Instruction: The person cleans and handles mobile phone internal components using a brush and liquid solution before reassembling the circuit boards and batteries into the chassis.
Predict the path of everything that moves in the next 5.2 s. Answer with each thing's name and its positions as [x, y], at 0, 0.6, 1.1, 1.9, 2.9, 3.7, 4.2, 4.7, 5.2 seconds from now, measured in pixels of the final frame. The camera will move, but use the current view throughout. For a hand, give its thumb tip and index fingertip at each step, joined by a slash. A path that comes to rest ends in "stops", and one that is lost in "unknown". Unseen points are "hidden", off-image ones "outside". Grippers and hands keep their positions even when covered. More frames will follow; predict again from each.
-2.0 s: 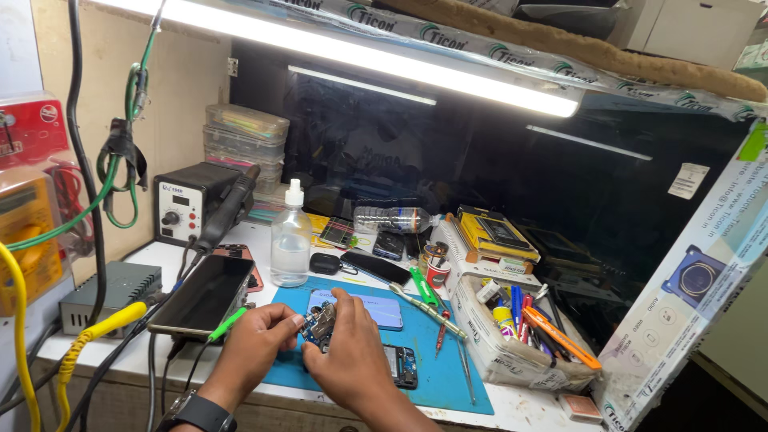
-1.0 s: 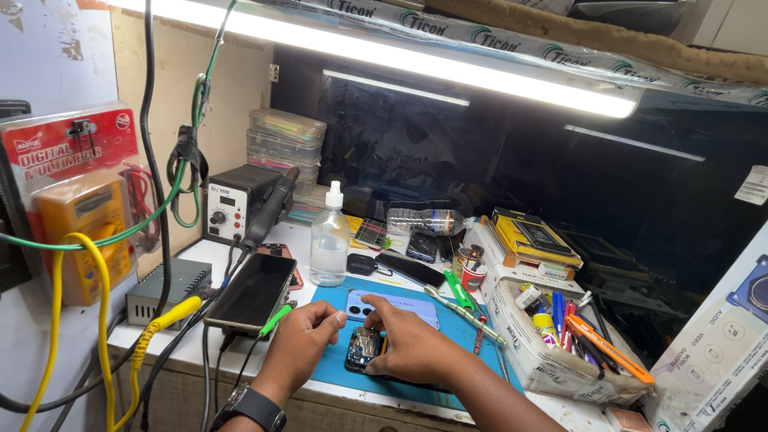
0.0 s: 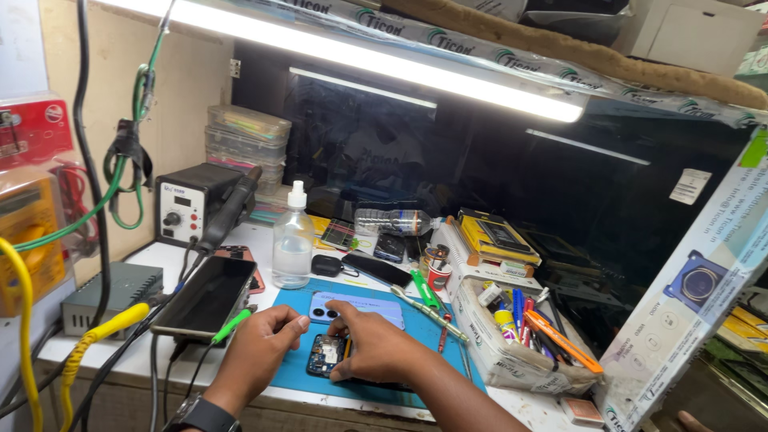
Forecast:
small phone circuit board: [328, 352] [327, 350] [327, 351] [337, 352] hidden hidden [392, 331] [384, 344] [377, 359]
left hand: [304, 321]/[298, 338] [306, 319]/[300, 336] [303, 319]/[300, 334] [334, 379]/[348, 327] [331, 358]/[355, 317] [333, 341]/[359, 284] [373, 351]/[407, 281] [373, 364]/[402, 291] [320, 296]/[305, 255]
right hand: [333, 384]/[327, 305] [336, 383]/[331, 308] [384, 390]/[381, 311] [389, 366]/[405, 318] [392, 364]/[411, 318] [401, 360]/[415, 318] [397, 319]/[398, 308] [398, 330]/[400, 314] [393, 351]/[393, 341]

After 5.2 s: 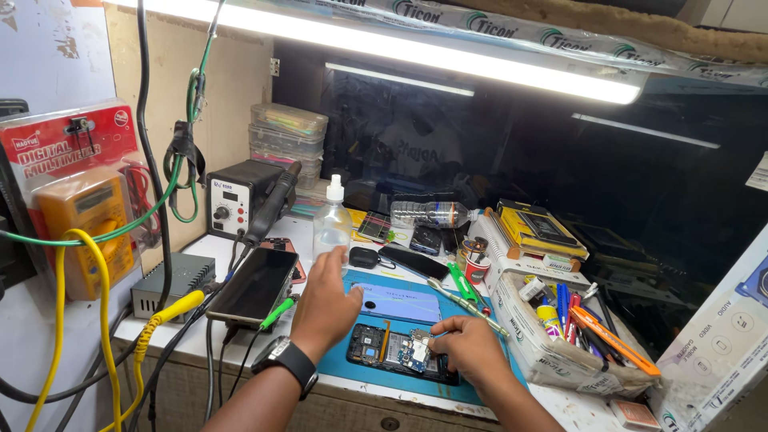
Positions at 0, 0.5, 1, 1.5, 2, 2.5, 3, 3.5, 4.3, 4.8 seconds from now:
clear spray bottle: [332, 232] [339, 221] [345, 216] [341, 266] [324, 304] [343, 313] [370, 333] [377, 333] [381, 319] [356, 266]
pale green toothbrush: [468, 307] [459, 296] [470, 289] [465, 287] [445, 284] [445, 297] [474, 310] [476, 316] [475, 310] [490, 319]
left hand: [359, 288]/[343, 248] [354, 230]/[326, 197] [356, 214]/[327, 188] [350, 217]/[339, 186] [345, 270]/[308, 209] [373, 263]/[366, 214] [415, 270]/[427, 222] [414, 268]/[422, 224] [404, 262]/[416, 220] [378, 220]/[347, 164]
right hand: [431, 343]/[431, 334] [471, 313]/[464, 293] [475, 305]/[469, 283] [461, 281]/[456, 267] [447, 298]/[439, 282] [437, 292]/[423, 274] [465, 289]/[444, 287] [458, 293]/[438, 289] [445, 295]/[428, 291] [483, 307]/[466, 294]

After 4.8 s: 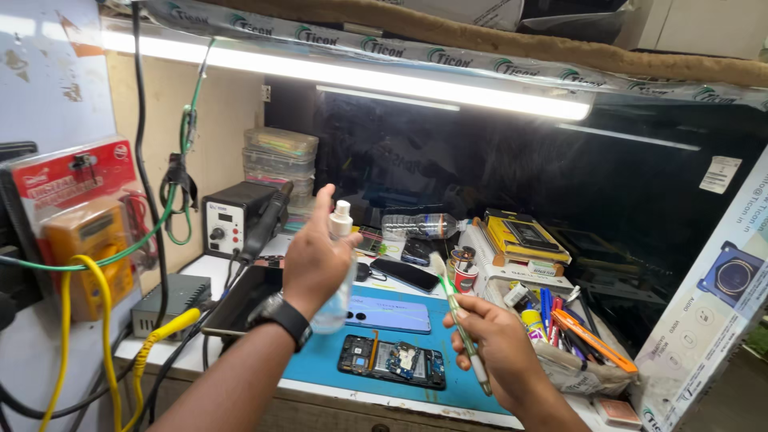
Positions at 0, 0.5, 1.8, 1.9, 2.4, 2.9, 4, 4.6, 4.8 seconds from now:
small phone circuit board: [402, 361] [402, 361] [407, 360] [407, 359] [421, 350] [424, 352] [399, 354] [397, 284] [402, 286]
clear spray bottle: [336, 278] [332, 249] [311, 244] stops
pale green toothbrush: [461, 324] [473, 348] [459, 339] [465, 344] [465, 349] [466, 363] [464, 394] [449, 314] [440, 316]
left hand: [359, 235]/[328, 183] [339, 221]/[324, 204] [395, 380]/[417, 332] [396, 384]/[418, 336] [414, 377]/[436, 303] [422, 392]/[413, 295] [372, 375]/[413, 319] [372, 275]/[404, 272] [377, 276]/[408, 273]
right hand: [463, 314]/[448, 302] [473, 339]/[465, 327] [461, 334]/[454, 320] [468, 337]/[459, 325] [456, 347]/[450, 334] [447, 352]/[449, 337] [461, 400]/[457, 374] [442, 317]/[443, 306] [438, 321]/[437, 310]

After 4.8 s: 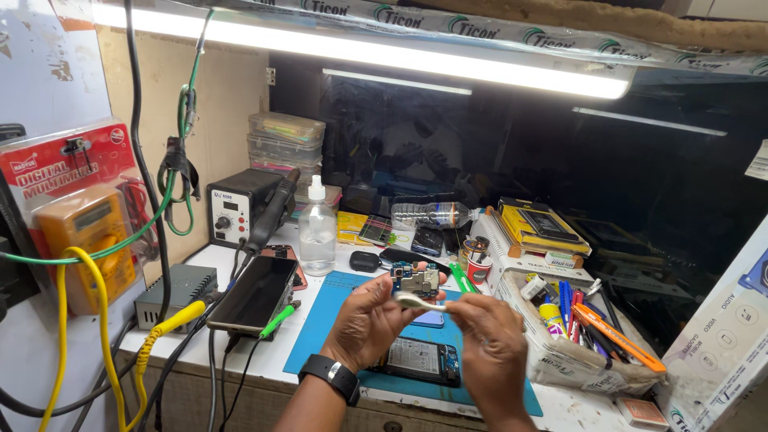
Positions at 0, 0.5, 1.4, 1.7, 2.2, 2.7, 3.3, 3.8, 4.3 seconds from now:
pale green toothbrush: [456, 312] [457, 314] [460, 331] [483, 325] [481, 326] [456, 330] [465, 324] [477, 304] [473, 304]
left hand: [388, 270]/[421, 266] [383, 275]/[417, 269] [386, 285]/[425, 279] [386, 287]/[427, 273] [390, 283]/[419, 281] [389, 293]/[427, 272] [391, 291]/[430, 276] stops
right hand: [453, 317]/[453, 306] [457, 319]/[454, 308] [466, 330]/[467, 322] [474, 329]/[474, 320] [473, 327]/[472, 319] [457, 322]/[459, 314] [465, 319]/[464, 315] [474, 311]/[475, 301] [472, 307]/[473, 297]

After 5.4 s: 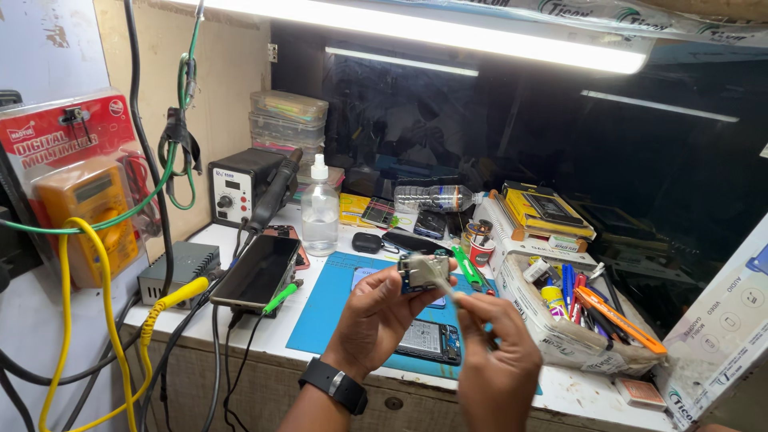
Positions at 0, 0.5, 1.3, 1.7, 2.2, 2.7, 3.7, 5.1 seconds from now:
small phone circuit board: [422, 271] [425, 268] [425, 270] [428, 272] [432, 273] [427, 285] [442, 300] [432, 290]
pale green toothbrush: [466, 306] [457, 324] [475, 327] [475, 330] [452, 342] [495, 354] [507, 315] [456, 364]
left hand: [391, 273]/[420, 281] [397, 276]/[432, 263] [391, 282]/[434, 263] [391, 281]/[436, 267] [394, 282]/[440, 269] [399, 305]/[422, 246] [451, 358]/[443, 246] [444, 333]/[439, 254]
right hand: [460, 311]/[460, 299] [448, 335]/[453, 325] [464, 333]/[468, 321] [467, 336]/[471, 326] [452, 347]/[451, 337] [498, 361]/[493, 336] [470, 309]/[466, 320] [468, 351]/[458, 359]

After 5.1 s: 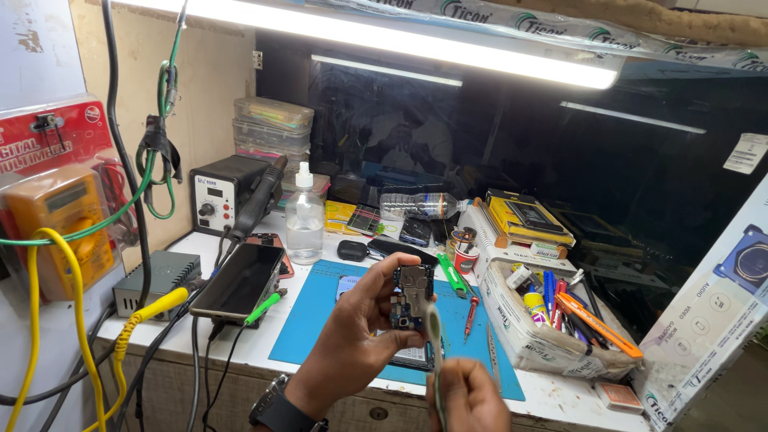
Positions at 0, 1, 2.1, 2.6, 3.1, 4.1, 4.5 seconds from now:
pale green toothbrush: [437, 370] [446, 327] [448, 323] [442, 342] [438, 381] [443, 359] [442, 379]
right hand: [448, 356]/[438, 365] [457, 337]/[444, 348] [457, 328]/[445, 345] [451, 337]/[440, 355] [445, 345]/[434, 359] [451, 334]/[443, 355] [450, 350]/[440, 363]

